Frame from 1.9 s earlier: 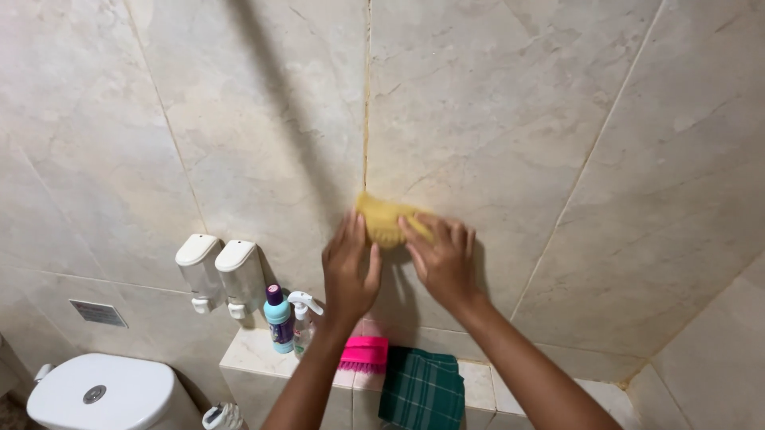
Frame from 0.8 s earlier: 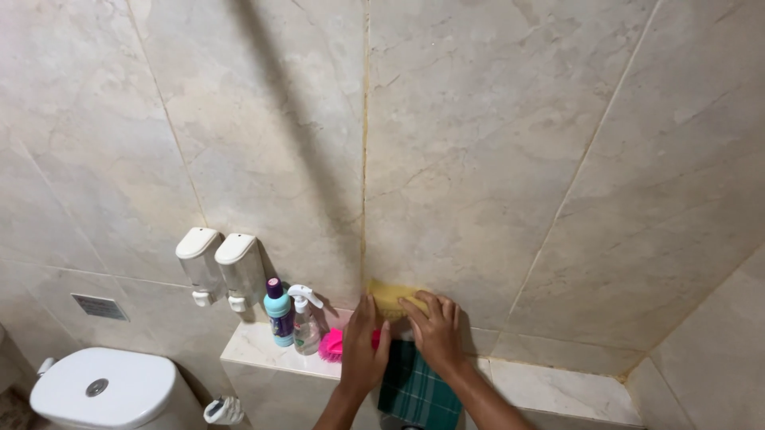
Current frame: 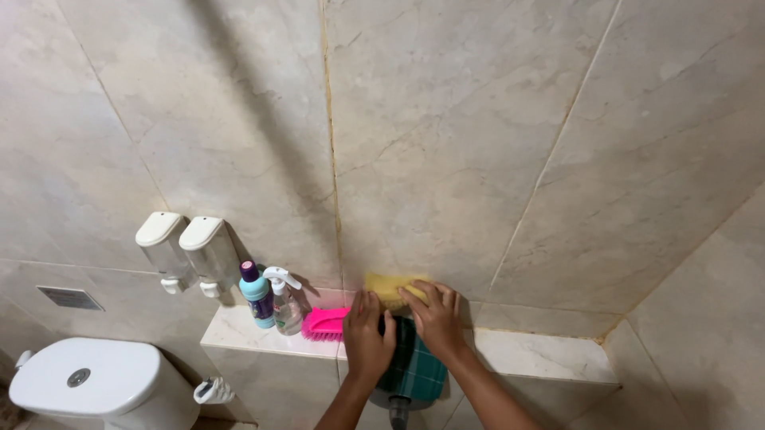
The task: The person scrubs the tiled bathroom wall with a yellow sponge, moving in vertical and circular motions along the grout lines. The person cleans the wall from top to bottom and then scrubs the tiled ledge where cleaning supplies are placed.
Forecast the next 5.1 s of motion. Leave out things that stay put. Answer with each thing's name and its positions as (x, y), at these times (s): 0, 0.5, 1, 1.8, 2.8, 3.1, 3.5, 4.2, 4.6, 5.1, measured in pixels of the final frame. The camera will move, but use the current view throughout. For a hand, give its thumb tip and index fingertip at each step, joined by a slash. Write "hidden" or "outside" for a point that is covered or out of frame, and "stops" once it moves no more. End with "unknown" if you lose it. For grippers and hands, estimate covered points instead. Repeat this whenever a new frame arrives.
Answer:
yellow sponge: (396, 291) (454, 219) (508, 210) (680, 124) (481, 118) (438, 39) (338, 91) (302, 192) (315, 214) (327, 259)
left hand: (386, 314)/(372, 293) (439, 247)/(422, 210) (486, 241)/(478, 199) (642, 156)/(666, 87) (449, 150)/(435, 97) (404, 73)/(385, 8) (314, 126)/(287, 77) (290, 222)/(263, 181) (299, 251)/(273, 203) (323, 291)/(304, 260)
right hand: (415, 308)/(399, 289) (474, 234)/(464, 213) (521, 232)/(520, 205) (669, 156)/(701, 116) (496, 145)/(494, 107) (455, 76)/(453, 25) (368, 118)/(350, 76) (321, 214)/(304, 185) (337, 231)/(325, 208) (348, 273)/(334, 256)

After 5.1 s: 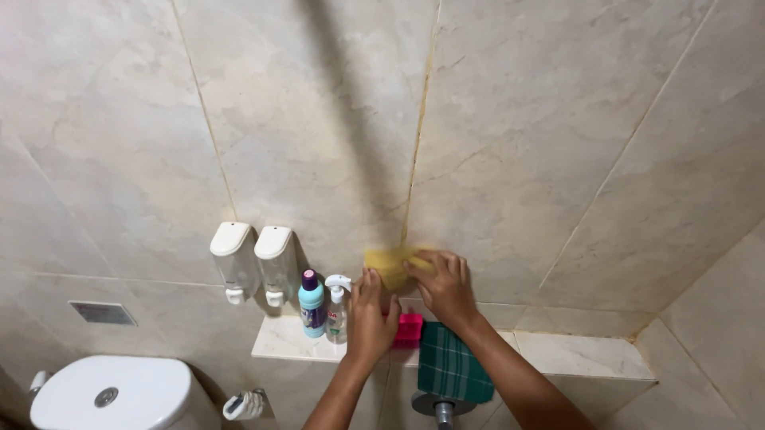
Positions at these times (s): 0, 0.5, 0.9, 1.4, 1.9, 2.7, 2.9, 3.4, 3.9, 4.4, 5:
yellow sponge: (396, 266) (434, 223) (447, 253) (466, 226) (377, 214) (240, 209) (238, 202) (253, 61) (268, 183) (302, 105) (349, 165)
left hand: (393, 297)/(372, 268) (424, 258)/(401, 218) (436, 289)/(420, 254) (450, 264)/(432, 223) (361, 247)/(341, 212) (231, 236)/(207, 206) (228, 228)/(200, 192) (241, 93)/(199, 28) (255, 211)/(234, 174) (289, 144)/(259, 85) (327, 196)/(309, 147)
right hand: (417, 279)/(405, 263) (449, 241)/(442, 220) (469, 268)/(460, 248) (484, 243)/(477, 221) (400, 230)/(388, 205) (259, 232)/(242, 206) (259, 224)/(242, 196) (275, 97)/(257, 55) (292, 204)/(274, 177) (329, 127)/(311, 91) (372, 192)/(366, 161)

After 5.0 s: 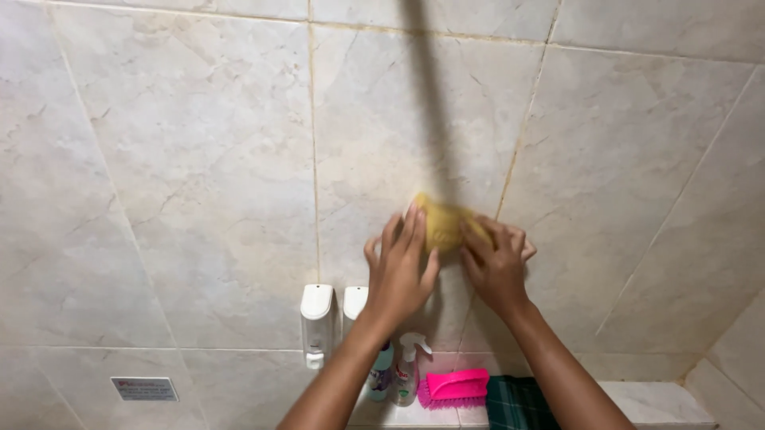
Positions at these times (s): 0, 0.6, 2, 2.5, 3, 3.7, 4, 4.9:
yellow sponge: (451, 226) (420, 280) (488, 310) (477, 343) (496, 348) (565, 348) (575, 358) (599, 384)
left hand: (434, 255)/(419, 211) (400, 312)/(389, 276) (492, 355)/(468, 311) (489, 383)/(459, 343) (507, 382)/(481, 344) (567, 381)/(550, 347) (581, 383)/(562, 355) (597, 410)/(577, 372)
right hand: (465, 249)/(464, 221) (436, 299)/(430, 276) (501, 326)/(496, 307) (498, 354)/(486, 336) (513, 359)/(501, 342) (584, 363)/(574, 344) (595, 370)/(585, 352) (612, 405)/(605, 374)

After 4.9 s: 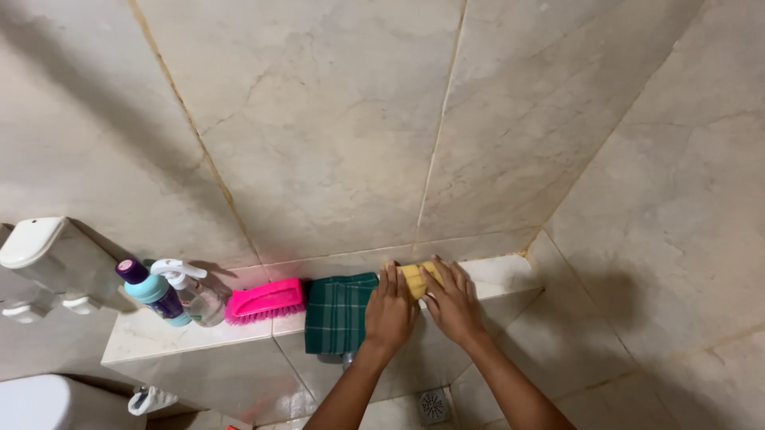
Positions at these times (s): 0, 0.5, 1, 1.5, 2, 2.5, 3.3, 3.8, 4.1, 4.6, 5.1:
yellow sponge: (417, 278) (413, 277) (411, 278) (440, 271) (507, 255) (464, 275) (499, 276) (483, 280) (445, 293) (448, 274) (438, 178)
left hand: (413, 303)/(397, 269) (404, 295)/(397, 274) (398, 299)/(395, 273) (430, 291)/(421, 266) (502, 275)/(495, 252) (460, 296)/(452, 270) (492, 298)/(489, 272) (474, 303)/(468, 276) (434, 314)/(429, 288) (431, 293)/(426, 259) (419, 215)/(404, 173)
right hand: (425, 297)/(421, 268) (415, 293)/(416, 266) (414, 295)/(413, 269) (444, 288)/(442, 263) (507, 270)/(510, 247) (466, 294)/(464, 269) (505, 295)/(509, 268) (484, 302)/(485, 275) (448, 315)/(445, 287) (460, 285)/(458, 251) (451, 201)/(462, 163)

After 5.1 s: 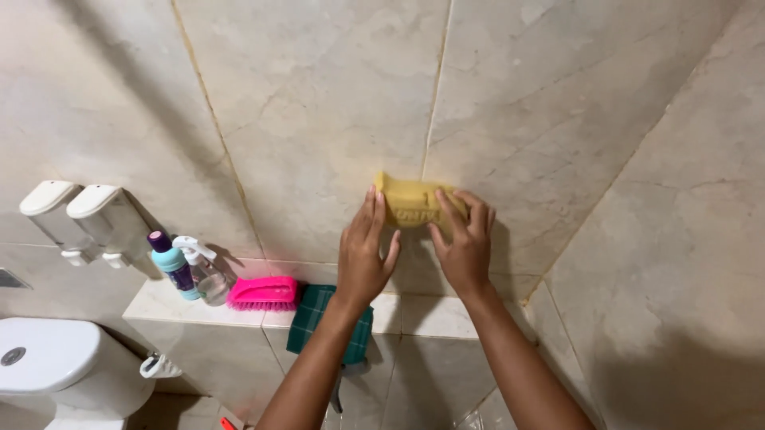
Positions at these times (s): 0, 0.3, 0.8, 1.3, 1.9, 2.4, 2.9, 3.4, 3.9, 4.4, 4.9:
yellow sponge: (417, 202) (407, 263) (451, 198) (470, 224) (500, 237) (588, 107) (516, 253) (500, 222) (414, 215) (355, 185) (279, 252)
left hand: (395, 234)/(380, 191) (391, 295)/(379, 258) (433, 230)/(417, 182) (451, 260)/(440, 216) (482, 276)/(471, 225) (559, 151)/(556, 79) (489, 286)/(495, 246) (482, 264)/(473, 210) (400, 251)/(381, 205) (345, 225)/(312, 175) (273, 279)/(249, 245)
right hand: (432, 228)/(440, 191) (427, 283)/(424, 257) (472, 219)/(475, 186) (487, 244)/(488, 214) (518, 253)/(523, 223) (603, 138)/(619, 86) (528, 270)/(528, 247) (515, 239)/(519, 213) (434, 238)/(426, 210) (375, 209)/(366, 178) (296, 267)/(278, 246)

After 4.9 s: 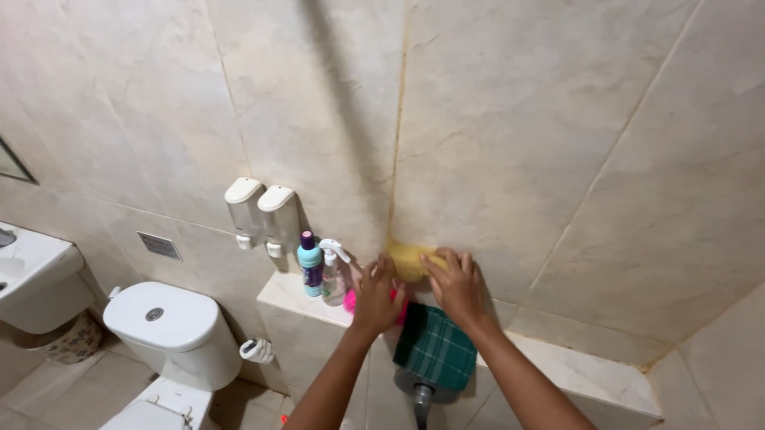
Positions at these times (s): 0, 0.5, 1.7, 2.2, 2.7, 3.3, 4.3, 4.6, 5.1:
yellow sponge: (415, 263) (386, 179) (223, 125) (224, 161) (228, 198) (257, 286) (219, 367) (237, 313) (269, 274)
left hand: (402, 287)/(386, 252) (376, 210)/(349, 164) (221, 146)/(191, 108) (213, 180)/(198, 149) (215, 220)/(186, 174) (247, 312)/(221, 258) (201, 382)/(191, 332) (221, 323)/(217, 283) (259, 282)/(259, 252)
right hand: (431, 279)/(420, 257) (404, 201)/(396, 171) (241, 150)/(229, 121) (238, 179)/(224, 156) (248, 218)/(239, 186) (267, 309)/(267, 281) (223, 419)/(225, 384) (237, 355)/(242, 328) (263, 303)/(273, 283)

